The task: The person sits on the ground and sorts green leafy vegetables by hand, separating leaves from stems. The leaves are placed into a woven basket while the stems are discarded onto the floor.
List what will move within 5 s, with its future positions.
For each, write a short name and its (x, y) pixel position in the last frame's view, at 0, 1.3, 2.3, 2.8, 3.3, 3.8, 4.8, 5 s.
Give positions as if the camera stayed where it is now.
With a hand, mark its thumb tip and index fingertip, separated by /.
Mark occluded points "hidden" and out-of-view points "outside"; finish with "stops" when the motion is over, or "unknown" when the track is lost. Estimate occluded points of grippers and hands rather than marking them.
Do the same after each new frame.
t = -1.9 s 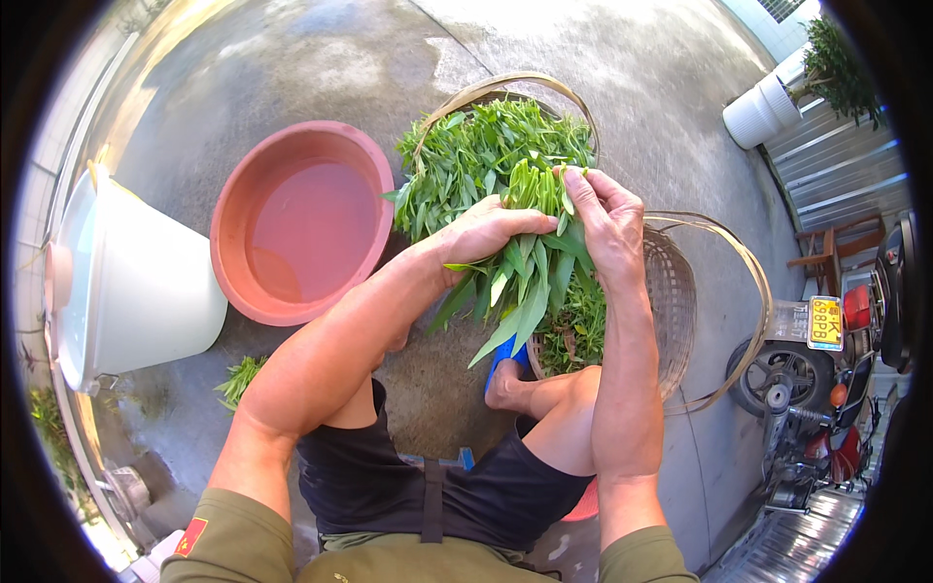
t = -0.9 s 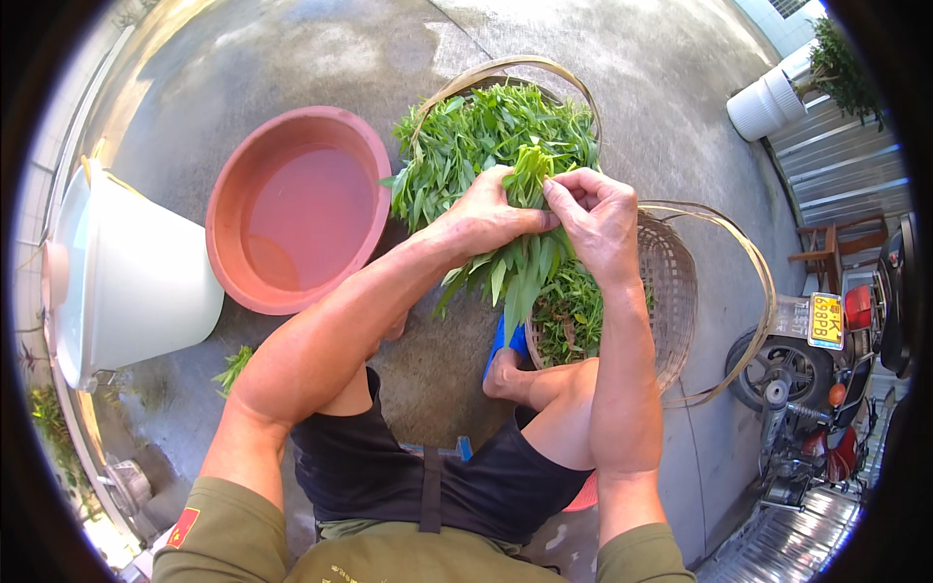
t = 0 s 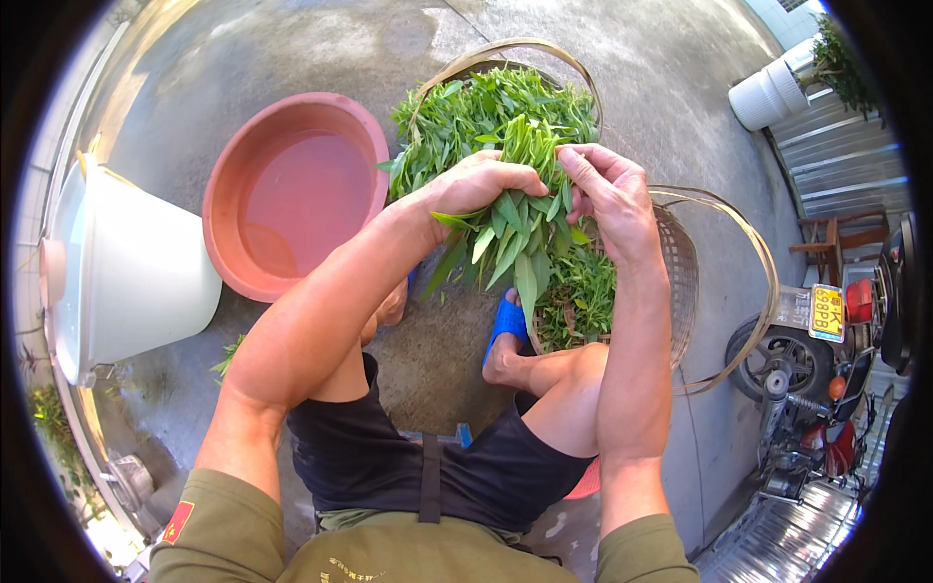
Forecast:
bundle of trimmed green shoots: (522, 201) (253, 382) (274, 375) (265, 377) (265, 377) (265, 377) hidden hidden
left hand: (545, 187)/(553, 187) (234, 383)/(214, 372) (299, 379)/(256, 365) (267, 392)/(228, 381) (297, 396)/(296, 385) (436, 178)/(440, 168) (564, 113)/(572, 108) (558, 102)/(569, 100)
right hand: (563, 153)/(556, 154) (556, 178)/(559, 179) (514, 274)/(522, 272) (510, 291)/(514, 280) (531, 259)/(535, 247) (561, 278)/(571, 262) (617, 287)/(611, 263) (599, 291)/(602, 270)

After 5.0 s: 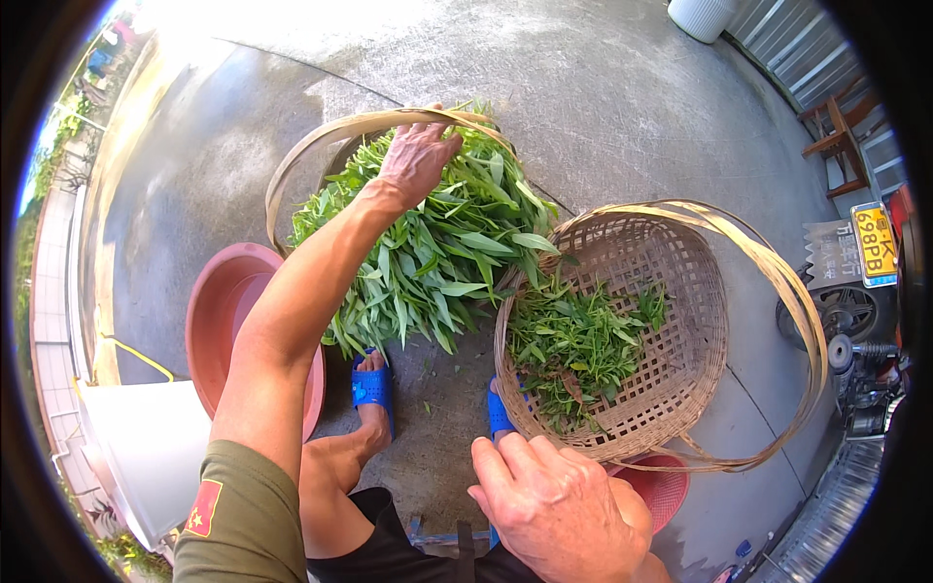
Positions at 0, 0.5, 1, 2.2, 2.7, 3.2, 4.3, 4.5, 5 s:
leafy water spinach sprig: hidden (477, 367) (440, 415) (352, 388) (357, 388) (388, 392) (424, 435) (424, 438) (391, 395)
left hand: (440, 152)/(455, 140) (422, 359)/(435, 325) (365, 392)/(366, 369) (305, 354)/(321, 343) (304, 361)/(318, 341) (330, 376)/(353, 366) (402, 406)/(416, 402) (400, 409)/(418, 405) (346, 363)/(372, 367)
right hand: (497, 491)/(498, 462) (490, 395)/(495, 362) (472, 394)/(469, 387) (552, 308)/(543, 316) (465, 384)/(469, 374) (503, 351)/(506, 360) (438, 410)/(448, 404) (450, 390)/(461, 388) (496, 402)/(493, 397)

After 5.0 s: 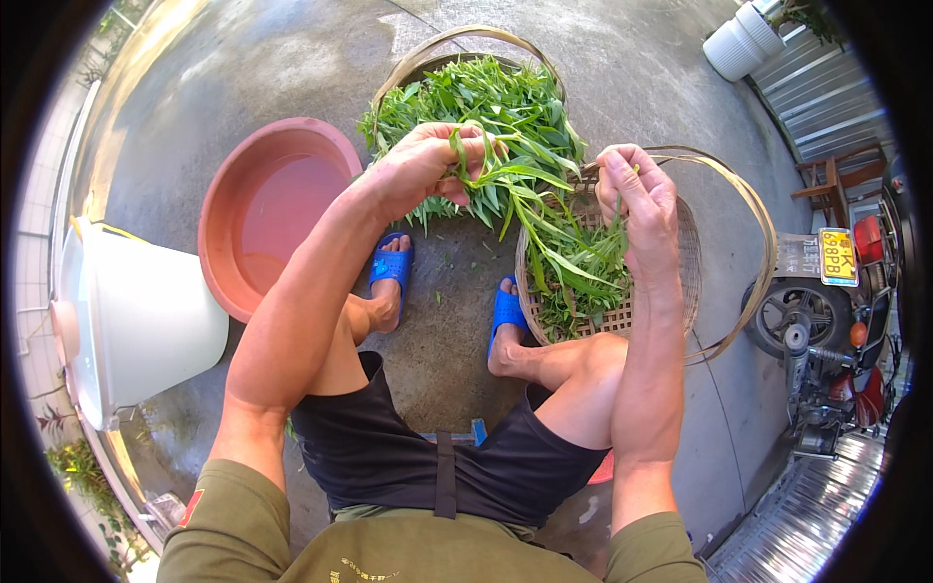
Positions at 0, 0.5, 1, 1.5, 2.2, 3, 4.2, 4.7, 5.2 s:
leafy water spinach sprig: (507, 178) (518, 187) (513, 199) hidden hidden hidden hidden hidden hidden
bunch of long leafy water spinach stalks: hidden hidden hidden hidden hidden (475, 97) (481, 77) (508, 86) (453, 74)
handful of picked green shoots: (618, 211) (631, 216) (641, 221) (661, 233) (635, 221) (609, 225) (592, 216) (517, 243) (504, 251)
left hand: (490, 141)/(497, 158) (517, 157)/(519, 173) (503, 170)/(495, 180) (552, 276)/(573, 244) (415, 119)/(422, 118) (444, 88)/(447, 79) (424, 88)/(422, 92) (459, 134)/(470, 132) (428, 116)/(436, 117)
right hand: (602, 161)/(595, 166) (536, 203)/(545, 191) (677, 164)/(662, 161) (707, 182)/(689, 191) (616, 211)/(619, 207) (594, 225)/(601, 214) (574, 211)/(581, 213) (495, 153)/(495, 154) (481, 165)/(479, 159)

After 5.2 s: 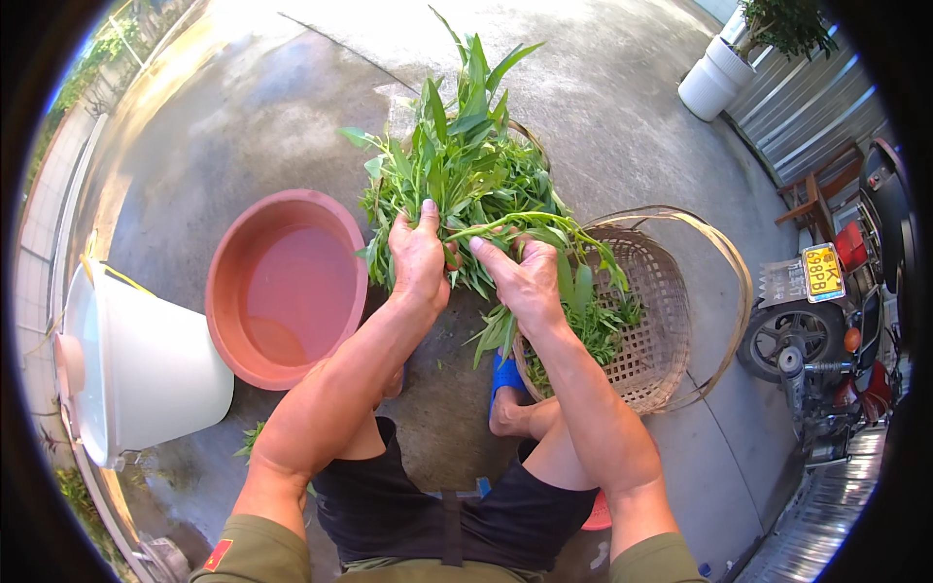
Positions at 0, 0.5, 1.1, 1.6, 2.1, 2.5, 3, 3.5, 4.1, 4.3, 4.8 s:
bunch of long leafy water spinach stalks: (449, 160) (425, 147) (441, 148) (456, 155) (447, 147) (451, 152) (446, 149) (446, 147) (478, 165) (476, 163) (443, 148)
handful of picked green shoots: (500, 324) (597, 292) (589, 254) (615, 244) (593, 246) (604, 283) (616, 259) (624, 276) (586, 254) (591, 253) (625, 292)
left hand: (428, 201)/(435, 202) (400, 184)/(404, 194) (416, 185)/(420, 195) (425, 183)/(428, 186) (418, 179)/(422, 185) (422, 182)/(426, 189) (422, 180)/(424, 192) (420, 180)/(423, 192) (442, 188)/(438, 204) (444, 188)/(438, 202) (411, 172)/(406, 190)
right hand: (476, 247)/(474, 241) (601, 226)/(596, 217) (556, 241)/(562, 231) (585, 227)/(585, 232) (565, 232)/(567, 225) (604, 220)/(602, 228) (586, 248)/(590, 238) (619, 233)/(617, 230) (563, 242)/(569, 241) (569, 244)/(572, 245) (660, 230)/(648, 229)

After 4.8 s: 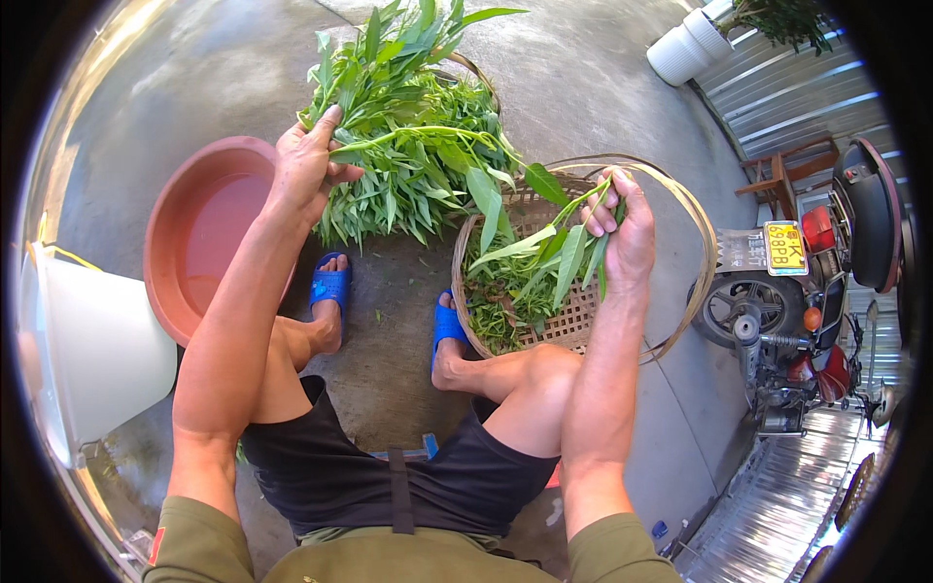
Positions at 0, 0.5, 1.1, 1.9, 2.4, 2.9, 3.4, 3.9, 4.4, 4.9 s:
bunch of long leafy water spinach stalks: (376, 80) (402, 91) (429, 111) (434, 106) (456, 107) (432, 112) (438, 118) (461, 119) (476, 132) (481, 126)
handful of picked green shoots: (576, 240) (567, 244) (494, 213) (544, 239) (543, 247) (533, 266) (542, 261) (545, 253) (490, 251) (479, 256)
left hand: (339, 106)/(334, 127) (361, 115)/(363, 128) (400, 127)/(398, 129) (393, 128)/(388, 150) (403, 133)/(400, 155) (384, 128)/(389, 143) (391, 127)/(393, 151) (411, 140)/(403, 163) (434, 155)/(431, 177) (445, 155)/(443, 165)
right hand: (619, 177)/(605, 174) (577, 161)/(564, 175) (460, 202)/(458, 184) (555, 157)/(542, 163) (536, 162)/(538, 150) (493, 206)/(493, 206) (519, 184)/(514, 185) (551, 165)/(551, 177) (459, 194)/(463, 184) (457, 188)/(470, 190)

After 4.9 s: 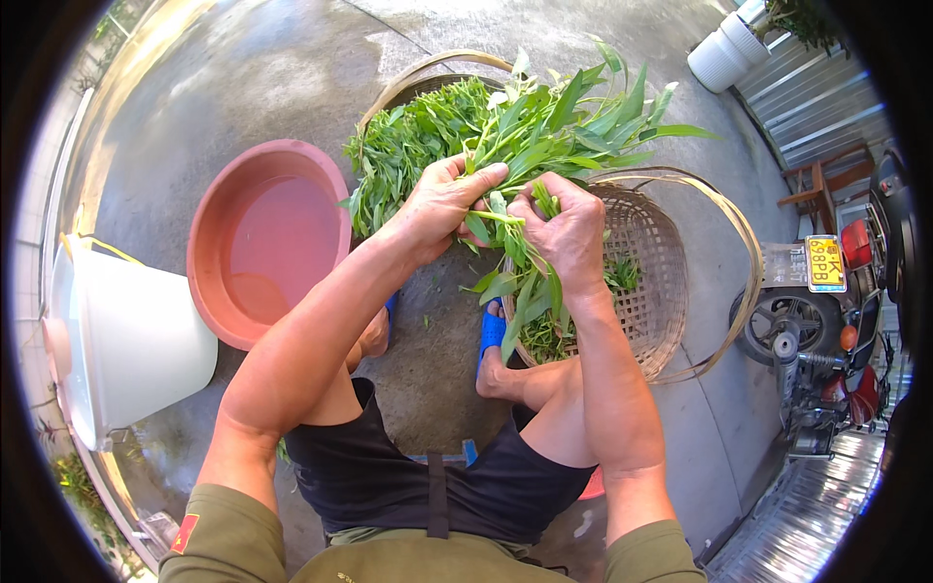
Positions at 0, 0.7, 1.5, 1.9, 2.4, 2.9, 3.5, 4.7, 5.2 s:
bunch of long leafy water spinach stalks: (539, 138) (514, 128) (510, 195) (508, 206) (496, 210) (520, 210) (497, 211) (499, 221) (495, 223)
handful of picked green shoots: (536, 270) (613, 257) (574, 270) (585, 276) (622, 259) (595, 272) (560, 281) (554, 291) (546, 289)
left hand: (504, 167)/(502, 177) (477, 159)/(479, 159) (470, 204)/(470, 192) (467, 208)/(463, 197) (456, 213)/(453, 198) (480, 199)/(483, 203) (492, 204)/(495, 202) (503, 207)/(499, 216) (504, 214)/(499, 215)
right hand: (516, 201)/(529, 203) (629, 176)/(613, 183) (567, 207)/(570, 198) (588, 198)/(584, 202) (653, 176)/(635, 189) (582, 197)/(582, 197) (533, 203)/(535, 194) (540, 223)/(538, 214) (527, 228)/(522, 213)

